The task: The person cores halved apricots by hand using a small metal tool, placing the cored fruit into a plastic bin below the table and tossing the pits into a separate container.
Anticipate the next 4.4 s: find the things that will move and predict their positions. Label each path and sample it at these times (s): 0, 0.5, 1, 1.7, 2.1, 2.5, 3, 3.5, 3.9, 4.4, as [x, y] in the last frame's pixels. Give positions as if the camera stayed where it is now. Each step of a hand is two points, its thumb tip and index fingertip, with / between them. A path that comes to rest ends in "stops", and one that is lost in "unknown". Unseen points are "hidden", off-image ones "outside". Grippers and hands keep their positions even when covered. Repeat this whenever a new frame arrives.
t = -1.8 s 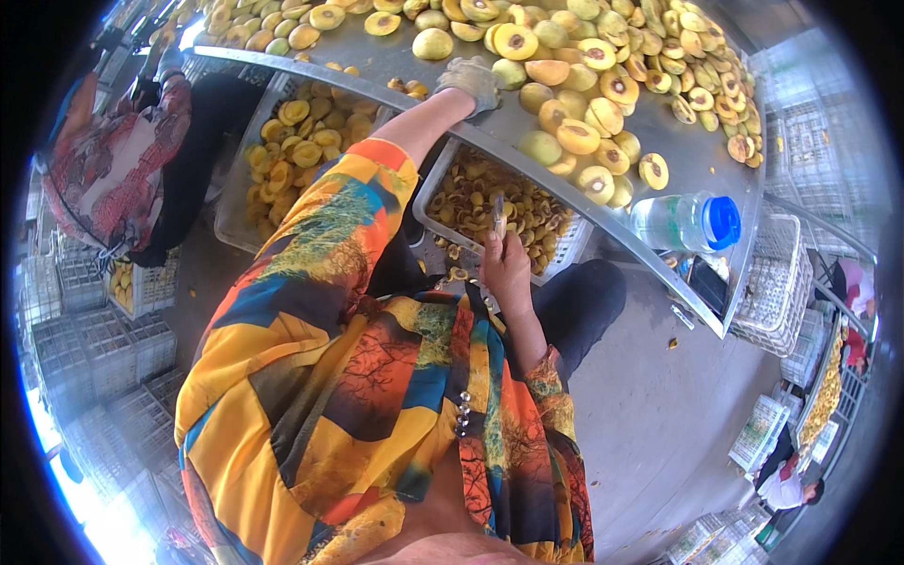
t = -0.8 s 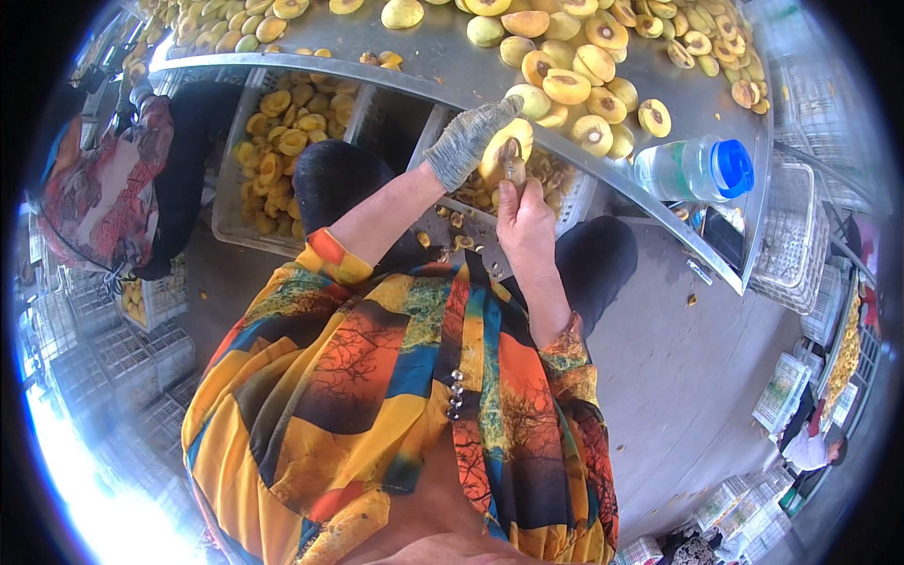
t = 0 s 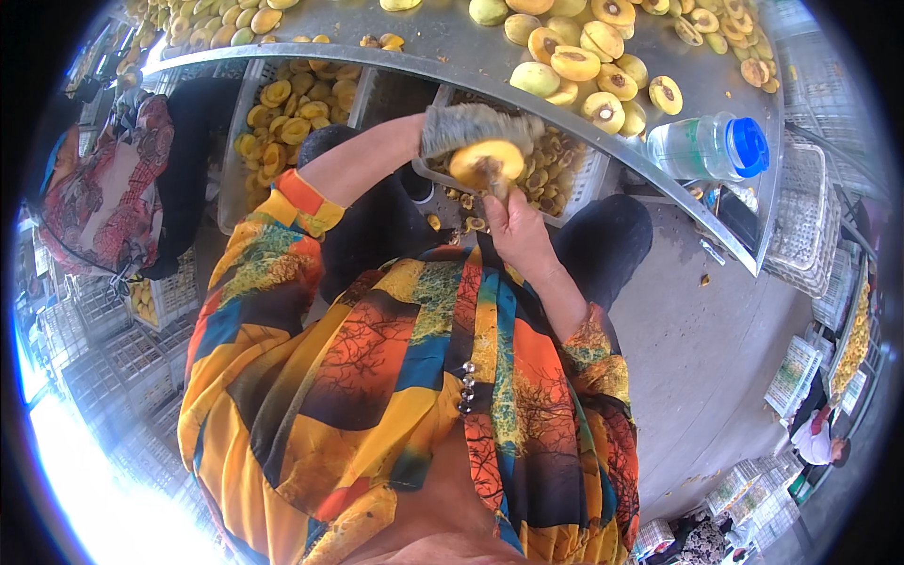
metal coring tool with wooden handle: [497, 185] [493, 179] [491, 184] [502, 182] [514, 185] [562, 155] [522, 133] [513, 162] [498, 172] [490, 158]
apricot half: [486, 162] [505, 155] [513, 159] [301, 102] hidden hidden hidden hidden hidden hidden
apricot half: [575, 62] [575, 62] [575, 62] [575, 62] [560, 74] [544, 88] [479, 152] [495, 134] [500, 154] [499, 134]
left hand: [501, 175]/[531, 149] [506, 118]/[507, 131] [530, 129]/[513, 125] [289, 77]/[287, 75] [583, 77]/[579, 62] [542, 119]/[552, 89] [475, 103]/[492, 107] [486, 119]/[487, 105] [498, 149]/[507, 121] [501, 114]/[504, 104]
right hand: [490, 197]/[504, 201] [467, 191]/[475, 198] [469, 197]/[477, 203] [487, 196]/[493, 203] [498, 199]/[507, 209] [559, 155]/[544, 165] [509, 142]/[517, 138] [501, 169]/[519, 180] [490, 186]/[510, 199] [480, 169]/[489, 186]

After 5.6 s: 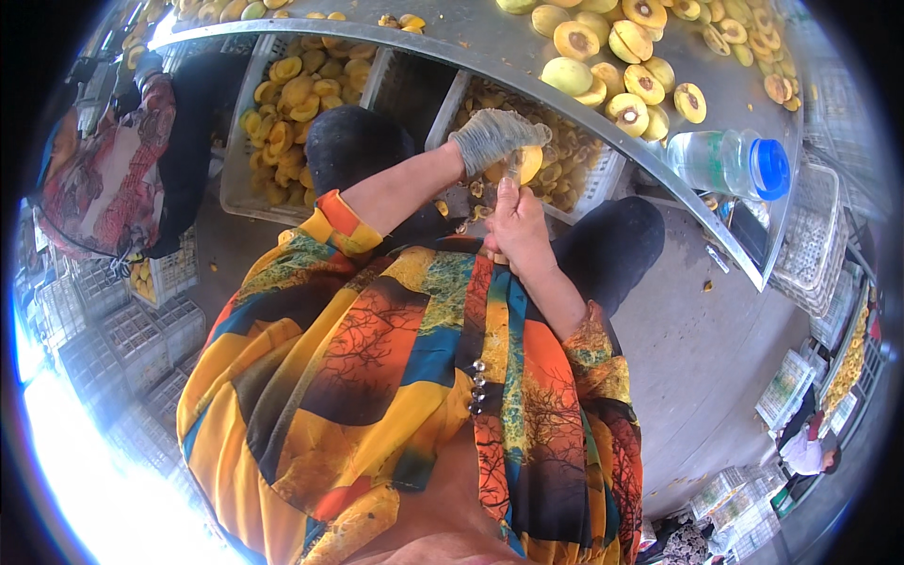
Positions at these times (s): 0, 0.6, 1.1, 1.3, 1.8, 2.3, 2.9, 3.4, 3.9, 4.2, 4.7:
metal coring tool with wooden handle: [511, 174] [510, 183] [502, 175] [496, 182] [562, 151] [560, 149] [551, 148] [553, 147] [535, 140] [529, 151] [519, 172]
greenish apricot half: [566, 76] [566, 76] [566, 76] [566, 76] [555, 74] [557, 125] [550, 128] [551, 129] [551, 122] [544, 138] [547, 146]
left hand: [530, 150]/[541, 137] [528, 111]/[530, 117] [341, 34]/[333, 22] [560, 72]/[547, 53] [557, 41]/[566, 57] [547, 114]/[552, 75] [545, 122]/[548, 88] [547, 121]/[551, 85] [536, 84]/[542, 90] [552, 102]/[559, 102] [560, 104]/[562, 113]
right hand: [504, 178]/[496, 201] [522, 174]/[495, 198] [488, 182]/[497, 200] [485, 193]/[498, 205] [557, 170]/[547, 182] [551, 158]/[554, 172] [542, 160]/[539, 179] [544, 158]/[541, 173] [534, 152]/[519, 175] [527, 155]/[504, 181] [541, 161]/[499, 185]

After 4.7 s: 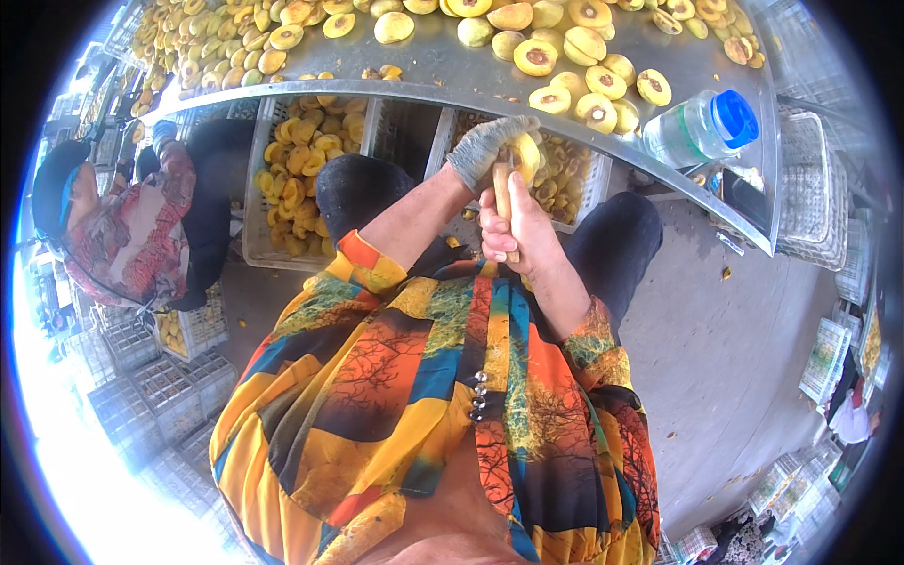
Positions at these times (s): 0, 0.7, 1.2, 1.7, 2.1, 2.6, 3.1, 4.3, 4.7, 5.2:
metal coring tool with wooden handle: [501, 185] [518, 179] [574, 161] [545, 150] [517, 166] [510, 176] [513, 167] [502, 179] [515, 174] [500, 196]
apricot half: [549, 100] [549, 100] [563, 122] [504, 149] [500, 146] [505, 152] [512, 143] [516, 161] [372, 107] hidden
left hand: [526, 117]/[533, 125] [517, 81]/[501, 79] [566, 140]/[581, 114] [500, 116]/[509, 113] [489, 110]/[499, 117] [514, 141]/[518, 119] [508, 136]/[508, 122] [533, 124]/[534, 132] [354, 78]/[361, 79] [530, 34]/[515, 18]
right hand: [519, 170]/[485, 200] [505, 193]/[513, 208] [573, 163]/[551, 175] [523, 165]/[521, 159] [509, 178]/[527, 185] [501, 189]/[520, 198] [503, 179]/[515, 187] [505, 176]/[489, 205] [516, 168]/[498, 191] [491, 206]/[504, 222]

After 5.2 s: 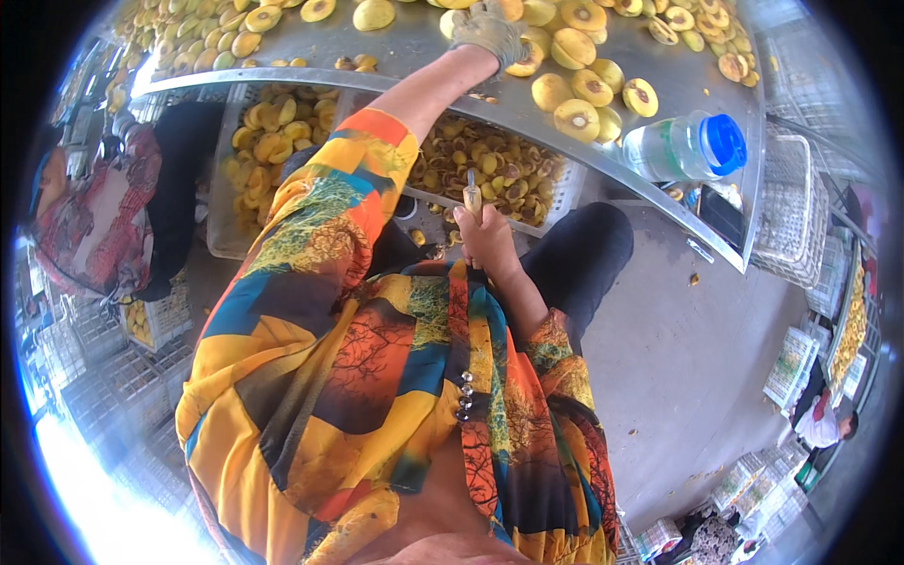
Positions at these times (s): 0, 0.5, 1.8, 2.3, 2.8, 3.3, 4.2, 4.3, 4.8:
metal coring tool with wooden handle: [472, 198] [550, 167] [484, 194] [470, 185] [471, 210] [493, 190] [490, 207] [491, 204] [535, 166]
apricot half: [524, 56] [526, 104] [491, 177] [483, 168] [492, 180] [323, 113] hidden hidden hidden
apricot half: [551, 93] [551, 93] [551, 93] [551, 93] [551, 93] [551, 93] [529, 86] [527, 85] [512, 81]
left hand: [522, 34]/[508, 16] [518, 103]/[513, 83] [491, 168]/[504, 154] [489, 136]/[487, 148] [507, 155]/[502, 161] [326, 84]/[323, 77] [549, 84]/[548, 75] [549, 88]/[553, 80] [504, 44]/[526, 66]
right hand: [461, 208]/[473, 224] [534, 168]/[535, 168] [476, 201]/[483, 214] [472, 187]/[457, 218] [482, 191]/[459, 220] [489, 190]/[479, 213] [477, 217]/[484, 234] [480, 215]/[485, 233] [530, 177]/[522, 193]

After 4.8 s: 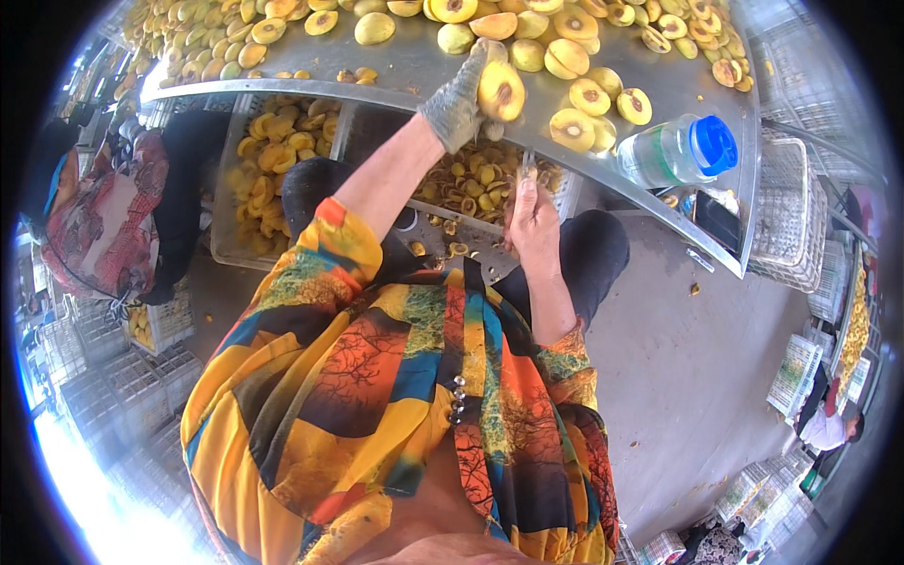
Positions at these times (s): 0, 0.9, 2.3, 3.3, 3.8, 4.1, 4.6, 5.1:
metal coring tool with wooden handle: [527, 174] [499, 176] [470, 204] [486, 160] [482, 176] [468, 178] [467, 184] [465, 204]
apricot half: [500, 90] [503, 157] hidden hidden hidden hidden hidden hidden
apricot half: [374, 28] [374, 28] hidden [472, 144] [477, 163] [463, 160] [475, 164] [486, 171]
left hand: [492, 54]/[515, 75] [513, 139]/[519, 117] [398, 29]/[388, 14] [461, 114]/[473, 113] [485, 151]/[490, 135] [469, 124]/[484, 133] [475, 128]/[482, 139] [498, 153]/[494, 151]
right hand: [522, 185]/[515, 201] [500, 186]/[491, 206] [457, 219]/[473, 238] [482, 167]/[490, 185] [472, 186]/[480, 203] [464, 184]/[465, 210] [469, 179]/[450, 211] [477, 185]/[452, 216]

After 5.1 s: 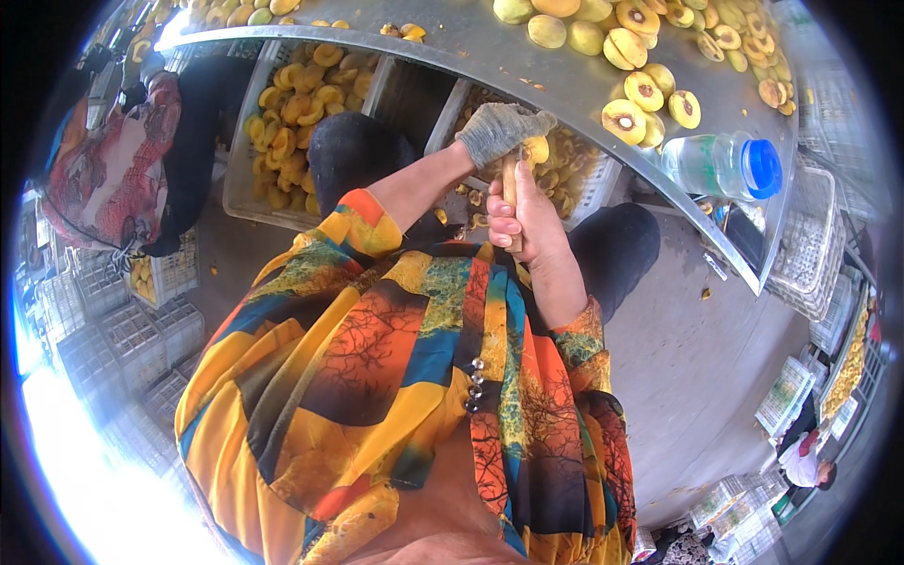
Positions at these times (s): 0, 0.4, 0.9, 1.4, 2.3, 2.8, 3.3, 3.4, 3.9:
metal coring tool with wooden handle: [510, 179] [514, 191] [511, 183] [509, 191] [559, 149] [547, 157] [541, 154] [536, 148] [570, 150]
greenish apricot half: [547, 31] [547, 31] [547, 31] [546, 54] [543, 109] [539, 141] [531, 140] [531, 135] [529, 153]
left hand: [547, 132]/[541, 129] [563, 145]/[545, 141] [320, 39]/[317, 38] [567, 25]/[550, 9] [559, 77]/[561, 97] [544, 113]/[554, 107] [552, 109]/[554, 127] [546, 97]/[550, 112] [537, 103]/[558, 129]
right hand: [524, 162]/[495, 190] [530, 169]/[501, 197] [493, 188]/[500, 196] [494, 203]/[504, 214] [557, 165]/[552, 180] [532, 169]/[545, 186] [535, 164]/[537, 180] [533, 155]/[522, 176] [542, 148]/[548, 143]

